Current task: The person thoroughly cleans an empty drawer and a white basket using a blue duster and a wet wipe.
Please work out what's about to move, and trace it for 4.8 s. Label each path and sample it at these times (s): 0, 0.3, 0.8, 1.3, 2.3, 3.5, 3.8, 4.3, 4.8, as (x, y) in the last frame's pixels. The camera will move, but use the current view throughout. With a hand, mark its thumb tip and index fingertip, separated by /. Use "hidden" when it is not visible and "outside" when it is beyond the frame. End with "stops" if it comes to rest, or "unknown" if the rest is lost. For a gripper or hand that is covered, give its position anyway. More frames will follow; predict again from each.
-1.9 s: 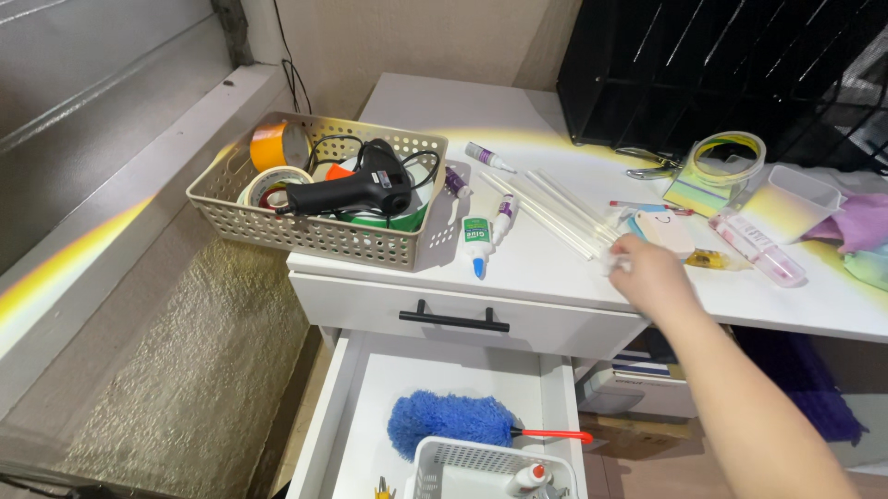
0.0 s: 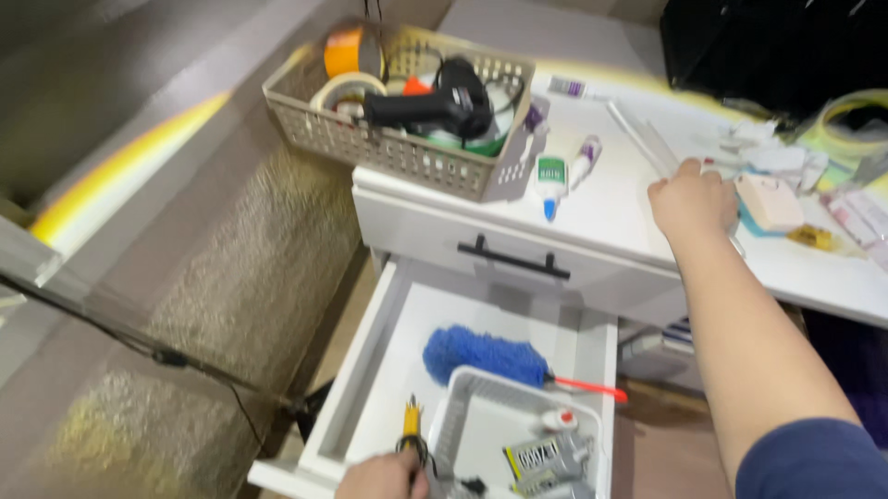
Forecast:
bundle of clear hot glue sticks: (666, 169) (663, 184) (619, 429) (548, 454) (514, 432) (522, 405) (570, 437) (654, 452) (586, 406)
yellow hot glue gun with black cord: (411, 432) (409, 419) (407, 412) (385, 432) (359, 425) stops
left hand: (422, 477)/(408, 476) (421, 459)/(406, 466) (411, 449)/(403, 450) (320, 389)/(335, 376) (559, 463)/(532, 442) (549, 492)/(526, 444) (535, 493)/(526, 463) outside/(573, 464) (506, 429)/(516, 417)
right hand: (667, 181)/(688, 178) (676, 222)/(699, 201) (589, 488)/(603, 459) outside/(558, 488) outside/(525, 487) (548, 465)/(519, 484) (568, 479)/outside (635, 434)/(661, 404) (545, 401)/(555, 393)

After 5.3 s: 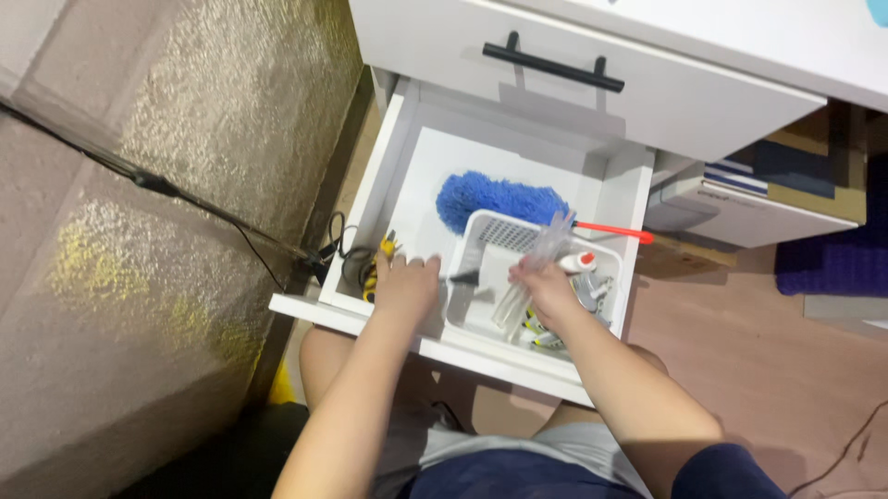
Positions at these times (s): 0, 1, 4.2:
bundle of clear hot glue sticks: (534, 274) (477, 268) (475, 268)
yellow hot glue gun with black cord: (379, 266) (397, 271) (395, 269)
left hand: (425, 277)/(433, 263) (396, 287)/(380, 289) (398, 287)/(381, 285)
right hand: (510, 271)/(515, 264) (464, 278)/(460, 268) outside

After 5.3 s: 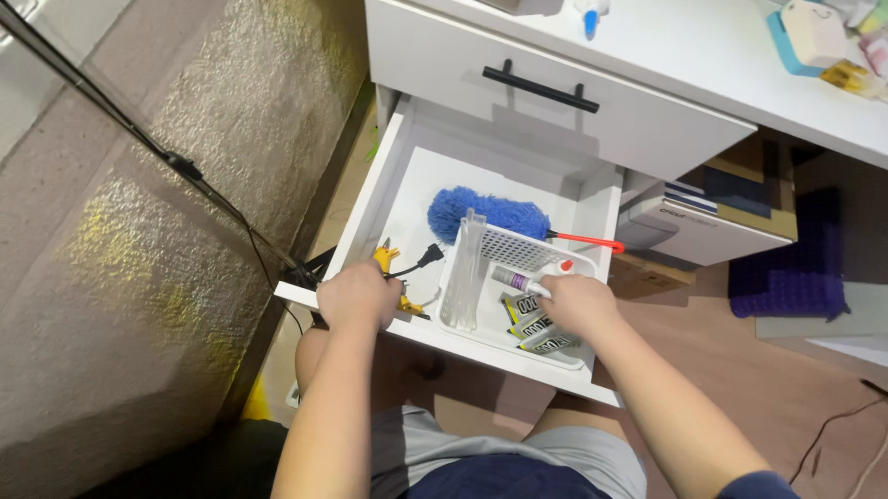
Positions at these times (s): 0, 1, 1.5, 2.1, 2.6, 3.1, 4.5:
small white glue bottles with purple labels: (519, 281) (514, 279) (572, 291) (486, 285) (514, 273) (522, 272) (522, 272)
right hand: (542, 299)/(544, 297) (539, 266)/(543, 268) (562, 295)/(569, 273) (490, 295)/(481, 281) (525, 275)/(522, 272) (531, 262)/(532, 255) (556, 183)/(557, 174)

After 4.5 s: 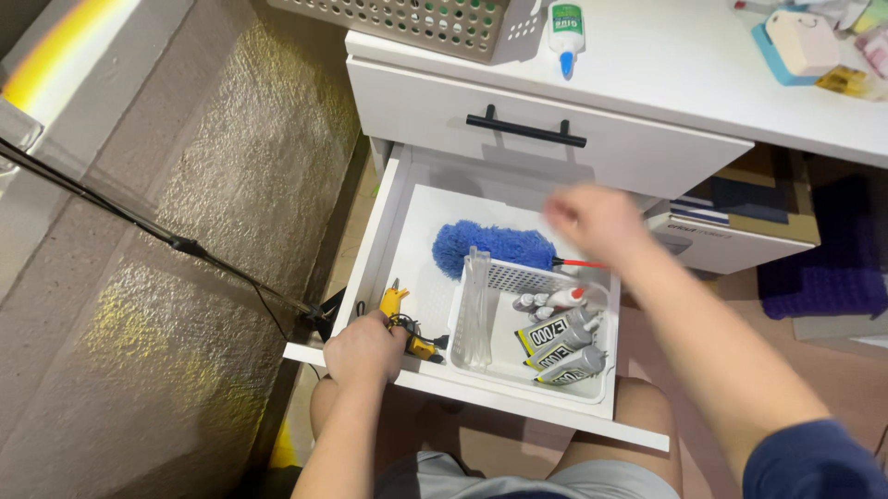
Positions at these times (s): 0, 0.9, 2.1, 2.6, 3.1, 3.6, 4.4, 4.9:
yellow hot glue gun with black cord: (400, 319) (389, 319) (396, 318) (403, 323) (385, 316) (392, 320) (458, 345) (526, 369)
white glue bottle with green label and blue cap: (566, 32) (551, 239) (530, 311) stops
left hand: (392, 329)/(385, 324) (389, 329)/(383, 329) (393, 327)/(384, 336) (399, 318)/(398, 304) (416, 322)/(413, 307) (421, 320)/(417, 320) (494, 318)/(481, 306) outside
right hand: (551, 214)/(551, 204) (599, 245)/(595, 231) (548, 372)/(550, 368) (513, 415)/(533, 388) (536, 374)/(538, 358) (514, 414)/(535, 392) (534, 385)/(554, 347) (546, 364)/(503, 377)

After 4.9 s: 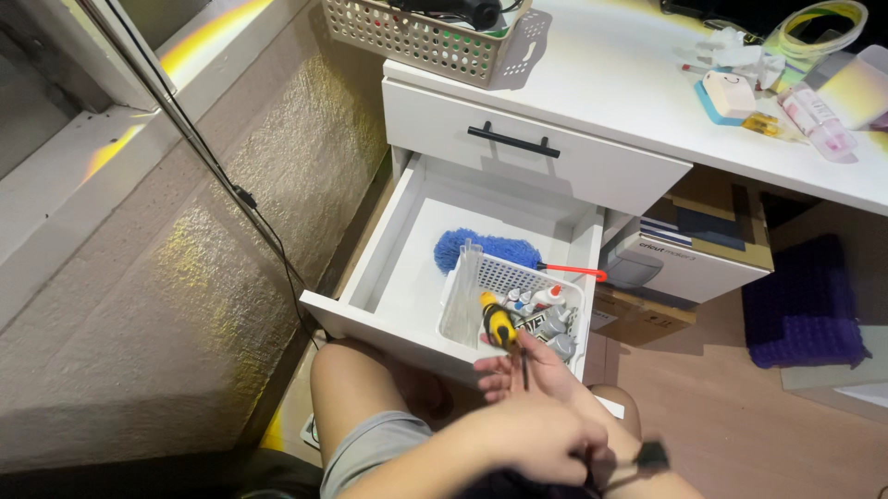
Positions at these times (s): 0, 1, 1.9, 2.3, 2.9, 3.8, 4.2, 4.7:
yellow hot glue gun with black cord: (498, 323) (553, 376) (549, 333) (526, 363) (548, 398) (631, 293) (565, 316) (595, 335)
left hand: (579, 471)/(591, 464) (539, 364)/(534, 330) (554, 385)/(560, 367) (508, 363)/(511, 364) (535, 378)/(517, 367) (577, 404)/(572, 412) (537, 361)/(540, 356) (586, 339)/(586, 324)
right hand: (518, 330)/(482, 341) (573, 403)/(526, 414) (554, 385)/(550, 359) (551, 403)/(561, 341) (557, 416)/(546, 371) (646, 329)/(647, 321) (579, 345)/(599, 322) (588, 358)/(604, 331)

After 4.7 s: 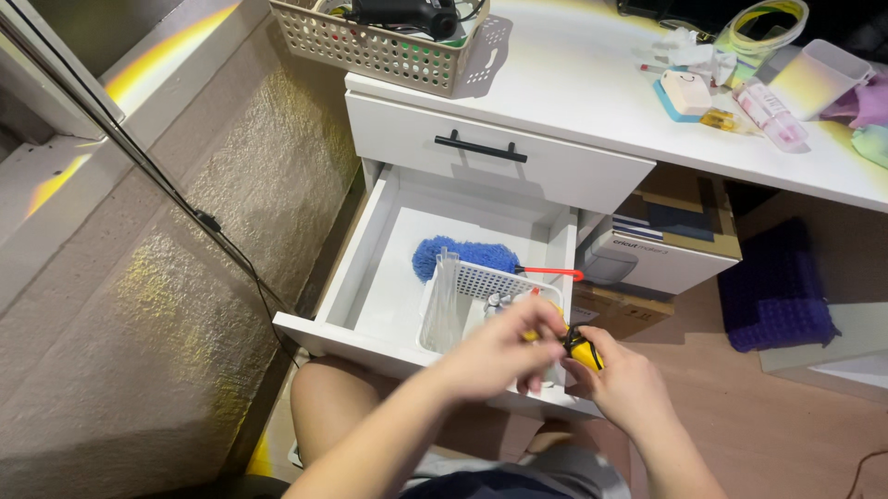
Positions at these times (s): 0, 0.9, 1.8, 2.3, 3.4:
yellow hot glue gun with black cord: (570, 341) (537, 435) (666, 289) (692, 286) (650, 333)
left hand: (558, 349)/(558, 333) (545, 340)/(535, 335) (556, 438)/(578, 430) (532, 420)/(535, 418) (574, 385)/(558, 387)
right hand: (566, 364)/(581, 334) (576, 450)/(555, 411) (693, 324)/(668, 330) (702, 330)/(723, 318) (704, 355)/(659, 335)

